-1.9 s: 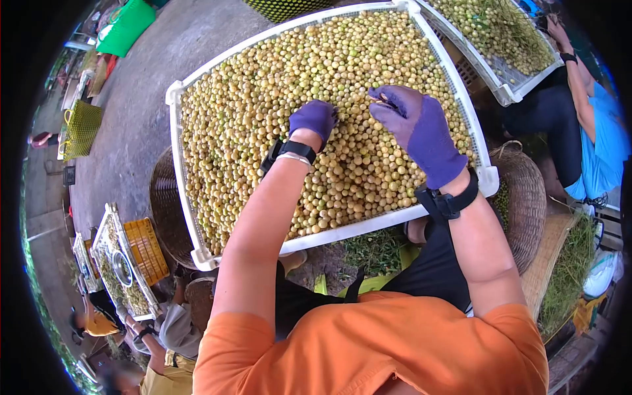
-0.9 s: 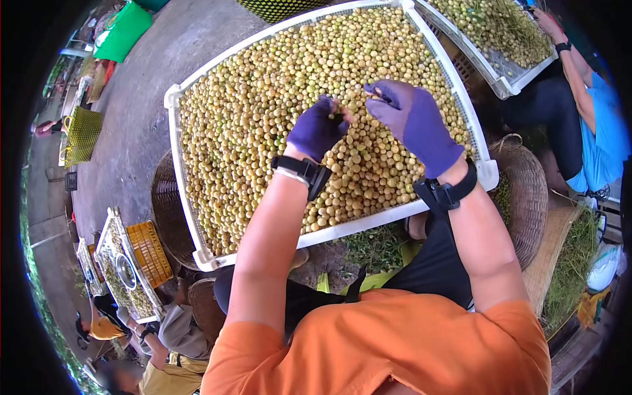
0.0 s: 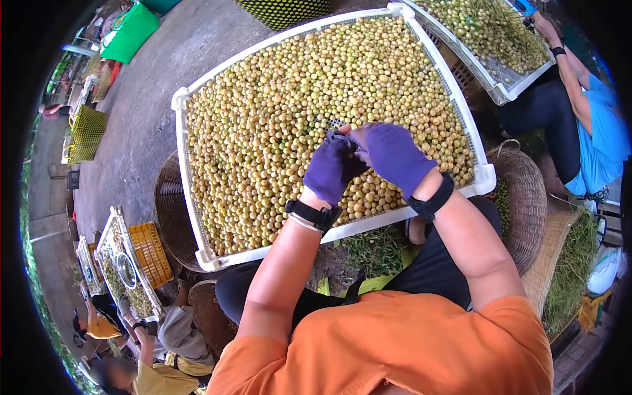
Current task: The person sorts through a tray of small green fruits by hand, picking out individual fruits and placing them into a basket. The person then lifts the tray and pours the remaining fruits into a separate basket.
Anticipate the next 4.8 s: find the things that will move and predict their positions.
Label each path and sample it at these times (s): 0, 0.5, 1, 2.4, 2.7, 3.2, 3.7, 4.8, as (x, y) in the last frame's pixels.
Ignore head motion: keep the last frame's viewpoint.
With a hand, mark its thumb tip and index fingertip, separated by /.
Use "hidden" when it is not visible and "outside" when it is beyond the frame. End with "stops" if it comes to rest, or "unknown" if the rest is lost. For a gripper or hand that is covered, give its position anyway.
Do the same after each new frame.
left hand: (360, 148)/(363, 132) (356, 147)/(364, 152) (303, 124)/(305, 121) (324, 143)/(324, 145) (328, 144)/(323, 145) (315, 118)/(315, 117) (308, 109)/(307, 108) (315, 100)/(317, 105)
right hand: (360, 151)/(360, 142) (364, 156)/(364, 153) (369, 121)/(369, 103) (369, 115)/(371, 100) (363, 143)/(358, 138) (353, 146)/(349, 143) (367, 147)/(359, 136) (364, 141)/(360, 131)

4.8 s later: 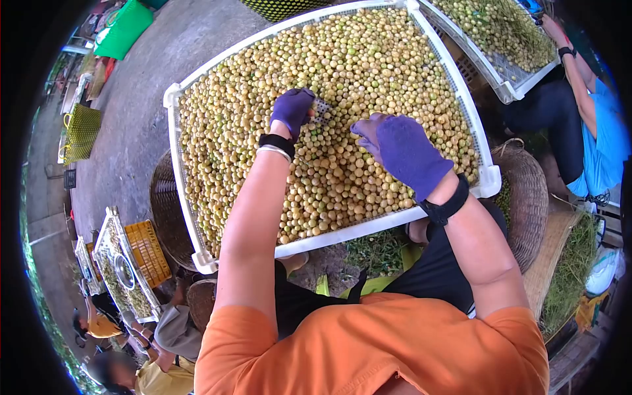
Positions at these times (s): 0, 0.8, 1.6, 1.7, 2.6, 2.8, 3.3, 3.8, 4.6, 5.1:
handful of small green fruits: hidden hidden hidden hidden (286, 202) (283, 198) (273, 187) (270, 185) (275, 183) (280, 179)
left hand: (314, 96)/(316, 100) (318, 94)/(321, 93) (328, 104)/(328, 102) (315, 95)/(318, 93) (273, 184)/(285, 186) (269, 185)/(280, 182) (263, 169)/(266, 171) (263, 166)/(264, 170) (262, 170)/(273, 162) (276, 171)/(276, 160)
right hand: (367, 143)/(362, 131) (367, 133)/(367, 125) (371, 130)/(373, 123) (372, 128)/(373, 121) (311, 129)/(312, 129) (310, 132)/(311, 129) (327, 122)/(329, 124) (333, 142)/(337, 140) (312, 122)/(314, 119) (362, 94)/(353, 93)

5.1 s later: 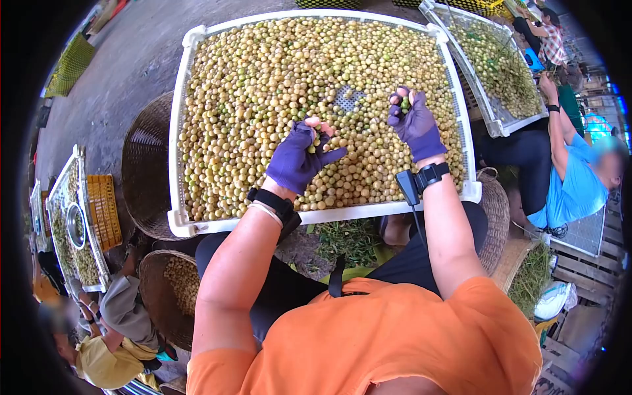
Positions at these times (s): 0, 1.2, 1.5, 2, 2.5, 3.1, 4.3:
white mesh tray of small fruits: (318, 116) (318, 116) (318, 116) (318, 116) (318, 116) (327, 94) (324, 104)
handful of small green fruits: (315, 141) (293, 135) (312, 142) (340, 152) (408, 196) hidden hidden
left hand: (313, 132)/(316, 122) (280, 119)/(285, 122) (292, 129)/(292, 131) (335, 152)/(334, 143) (377, 219)/(395, 181) (290, 228)/(275, 199) (358, 258)/(361, 225)
right hand: (404, 93)/(395, 90) (333, 130)/(335, 132) (336, 131)/(338, 131) (336, 142)/(325, 147) (416, 184)/(407, 190) (530, 228)/(528, 222) (418, 184)/(415, 201)

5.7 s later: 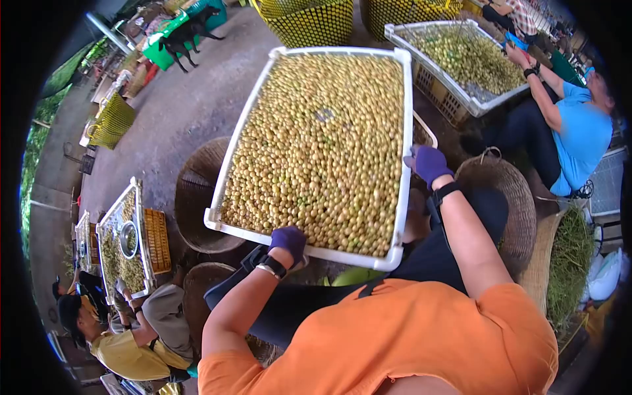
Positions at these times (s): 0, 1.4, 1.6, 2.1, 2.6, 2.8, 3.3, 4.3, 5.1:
white mesh tray of small fruits: (319, 150) (329, 155) (324, 155) (333, 149) stops
left hand: (298, 246)/(295, 244) (267, 212)/(254, 208) (274, 220)/(258, 215) (308, 179)/(300, 170) (331, 178)/(330, 166) (358, 171)/(355, 160) (375, 164)/(377, 167) (360, 171)/(359, 175) (347, 174)/(346, 168)
right hand: (405, 160)/(414, 155) (388, 146)/(387, 137) (383, 133)/(386, 132) (432, 111)/(431, 109) (414, 116)/(413, 117) (364, 153)/(360, 148) (373, 157)/(372, 149) (417, 125)/(418, 120) (393, 124)/(397, 124)

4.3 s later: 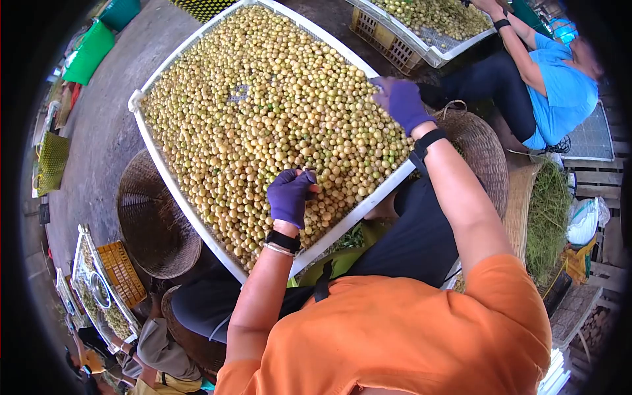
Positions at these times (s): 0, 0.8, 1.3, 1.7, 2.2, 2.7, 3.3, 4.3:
left hand: (310, 172)/(309, 176) (294, 175)/(290, 167) (323, 143)/(324, 137) (316, 162)/(316, 160) (337, 129)/(330, 125) (295, 177)/(290, 176) (326, 172)/(321, 166) (316, 139)/(316, 137)
right hand: (376, 91)/(376, 84) (343, 91)/(347, 90) (316, 131)/(317, 130) (354, 100)/(354, 99) (378, 104)/(379, 96) (369, 133)/(369, 125) (344, 136)/(350, 131) (353, 122)/(358, 119)

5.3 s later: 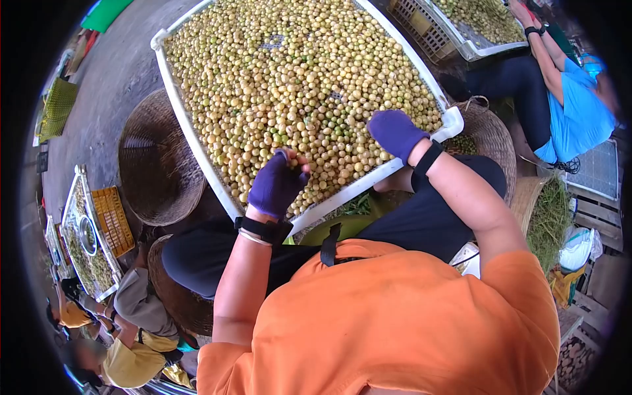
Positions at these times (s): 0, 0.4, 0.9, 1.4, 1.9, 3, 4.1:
few small green fruits: (293, 161) (295, 156) (272, 141) hidden hidden (321, 164) (251, 141)
left hand: (281, 151)/(293, 156) (281, 146)/(294, 147) (263, 138)/(270, 131) (295, 123)/(289, 122) (272, 135)/(265, 135) (295, 148)/(324, 154) (237, 133)/(251, 125)
right hand: (376, 129)/(378, 131) (334, 123)/(334, 120) (313, 115)/(313, 107) (319, 124)/(323, 116) (319, 103)/(330, 100) (508, 242)/(501, 248) (318, 162)/(320, 153)

